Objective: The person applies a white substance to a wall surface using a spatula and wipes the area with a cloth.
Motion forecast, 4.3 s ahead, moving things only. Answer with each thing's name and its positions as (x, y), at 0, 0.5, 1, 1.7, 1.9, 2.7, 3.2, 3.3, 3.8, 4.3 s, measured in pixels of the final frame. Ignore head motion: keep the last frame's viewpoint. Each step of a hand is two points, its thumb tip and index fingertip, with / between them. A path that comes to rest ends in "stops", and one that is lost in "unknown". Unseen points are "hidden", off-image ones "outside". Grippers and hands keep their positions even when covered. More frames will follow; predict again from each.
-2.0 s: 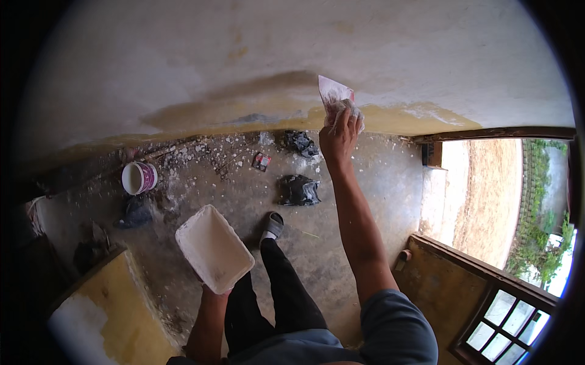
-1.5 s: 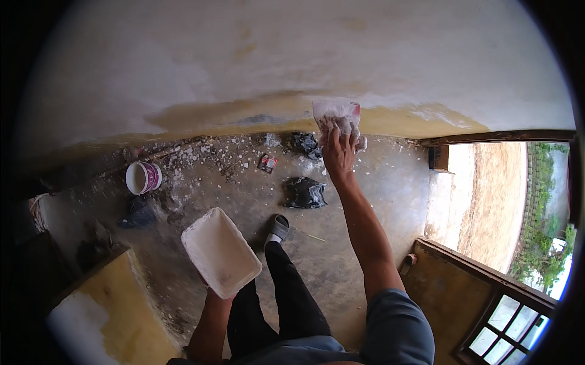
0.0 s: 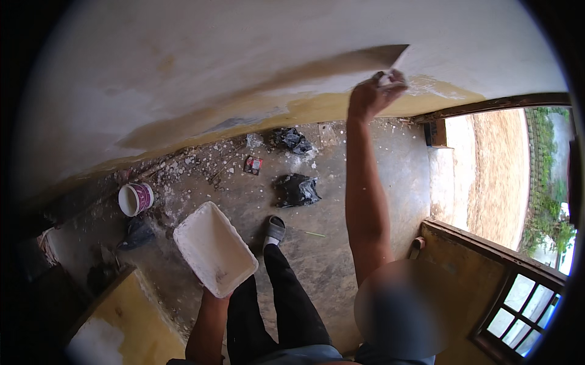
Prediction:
white rectangular plastic tub: (216, 249) (208, 257) (178, 268) (137, 287) (122, 310) (108, 326) (90, 322) (91, 306) (89, 254) (75, 260)
red plaster-covered spatula: (395, 64) (371, 99) (207, 161) (113, 296) (115, 289) (96, 301) (122, 277) (142, 267) (347, 4) outside
left hand: (204, 254)/(215, 228) (191, 261)/(206, 235) (160, 271)/(174, 244) (130, 295)/(130, 249) (121, 322)/(117, 276) (83, 321)/(77, 279) (52, 288)/(54, 294) (55, 273)/(57, 275) (64, 254)/(70, 217) (56, 265)/(55, 228)
right hand: (382, 75)/(391, 70) (366, 101)/(368, 101) (210, 177)/(215, 163) (124, 311)/(119, 283) (122, 299)/(122, 279) (97, 310)/(86, 277) (127, 297)/(112, 247) (151, 287)/(143, 239) (388, 26)/(380, 21) unknown

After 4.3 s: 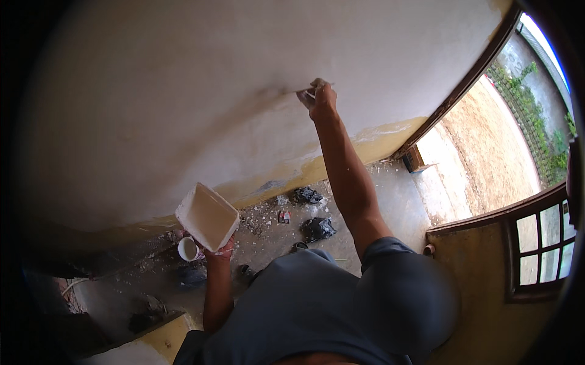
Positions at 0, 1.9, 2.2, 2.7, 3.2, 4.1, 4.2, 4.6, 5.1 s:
white rectangular plastic tub: (208, 217) (179, 229) (186, 230) (197, 224) (187, 228) (181, 243) (179, 244) hidden hidden
red plaster-covered spatula: (309, 95) hidden (334, 125) (334, 102) (318, 118) (293, 143) (312, 145) (313, 119) (306, 108)
left hand: (190, 220)/(200, 201) (166, 231)/(173, 212) (172, 233)/(182, 215) (182, 231)/(192, 213) (174, 228)/(181, 212) (171, 243)/(179, 228) (171, 245)/(179, 231) unknown
right hand: (312, 80)/(311, 83) outside (342, 123)/(341, 123) (340, 97)/(338, 98) outside (294, 152)/(294, 149) (313, 146)/(313, 145) (320, 116)/(317, 118) (307, 112)/(312, 108)

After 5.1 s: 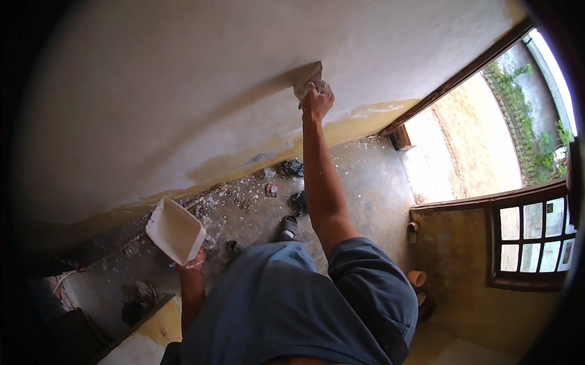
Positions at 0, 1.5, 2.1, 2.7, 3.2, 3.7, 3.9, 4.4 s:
red plaster-covered spatula: (310, 79) (287, 85) (293, 119) (284, 104) (309, 118) (297, 77) (288, 106) (294, 115)
right hand: (311, 85)/(317, 80) (295, 93)/(299, 86) (299, 116)/(298, 115) (285, 111)/(290, 105) (312, 119)/(313, 114) (291, 89)/(296, 82) (292, 109)/(297, 101) (296, 109)/(299, 105)

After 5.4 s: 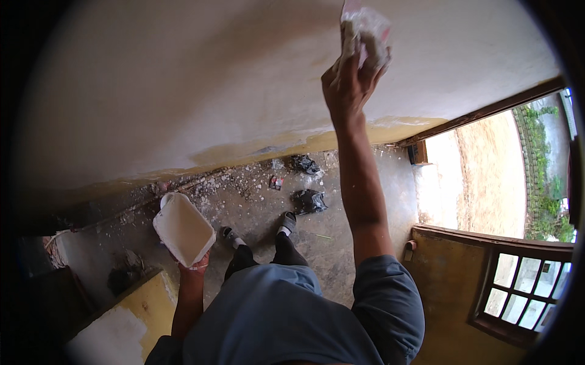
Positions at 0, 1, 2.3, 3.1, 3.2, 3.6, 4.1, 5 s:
white rectangular plastic tub: (185, 229) (208, 222) (228, 202) (205, 185) (202, 189) (209, 186) (208, 178) (144, 196)
red plaster-covered spatula: (364, 22) hidden (322, 168) (216, 166) (217, 164) (223, 164) (256, 150) outside
left hand: (168, 229)/(175, 207) (195, 225)/(208, 213) (211, 201)/(227, 189) (185, 168)/(214, 150) (185, 174)/(212, 151) (185, 167)/(214, 151) (183, 165)/(213, 148) (142, 200)/(143, 173)
right hand: (345, 56)/(347, 30) (362, 21)/(363, 1) (322, 176)/(327, 170) (224, 167)/(228, 140) (222, 167)/(225, 143) (228, 164)/(230, 143) (263, 150)/(266, 132) outside

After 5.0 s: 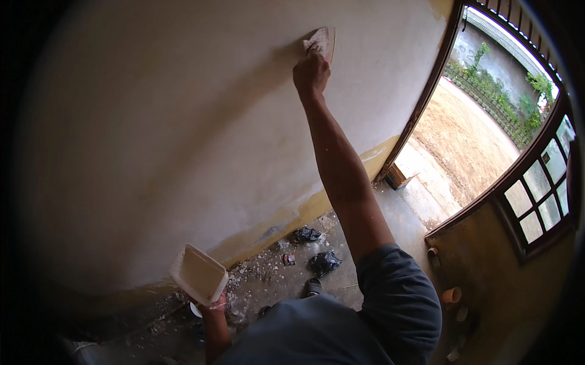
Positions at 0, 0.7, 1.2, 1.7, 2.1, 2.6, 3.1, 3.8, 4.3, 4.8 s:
white rectangular plastic tub: (199, 275) (196, 279) (196, 281) (200, 279) (201, 282) (203, 284) (201, 281) (216, 272) (234, 278) (241, 265)
red plaster-covered spatula: (318, 43) (329, 36) (334, 19) outside outside (340, 72) (285, 65) (309, 70) (317, 113) (316, 110)
left hand: (200, 276)/(192, 259) (185, 287)/(187, 268) (186, 291)/(189, 274) (185, 288)/(191, 269) (188, 291)/(193, 273) (192, 290)/(196, 274) (188, 288)/(191, 272) (205, 280)/(207, 262) (220, 285)/(219, 266) (224, 269)/(228, 249)
right hand: (308, 64)/(313, 54) (331, 33)/(337, 37) outside outside/(346, 0) (254, 4)/outside (341, 71)/(344, 72) (284, 82)/(291, 67) (305, 89)/(307, 83) (320, 116)/(313, 106) unknown

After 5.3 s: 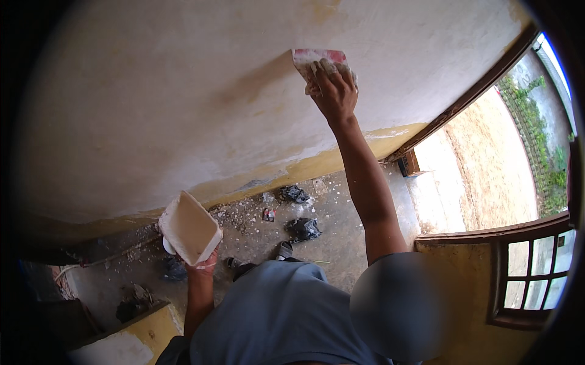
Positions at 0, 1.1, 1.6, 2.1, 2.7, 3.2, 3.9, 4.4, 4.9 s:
white rectangular plastic tub: (190, 228) (181, 233) (161, 229) (155, 229) (155, 227) (156, 225) (159, 225) stops
red plaster-covered spatula: (319, 63) (252, 51) (243, 21) outside outside outside outside (347, 0) outside
left hand: (171, 231)/(182, 210) (164, 237)/(174, 218) (147, 232)/(155, 215) (144, 234)/(151, 217) stops
right hand: (312, 79)/(314, 67) (269, 60)/(272, 43) (252, 36)/(246, 21) outside unknown

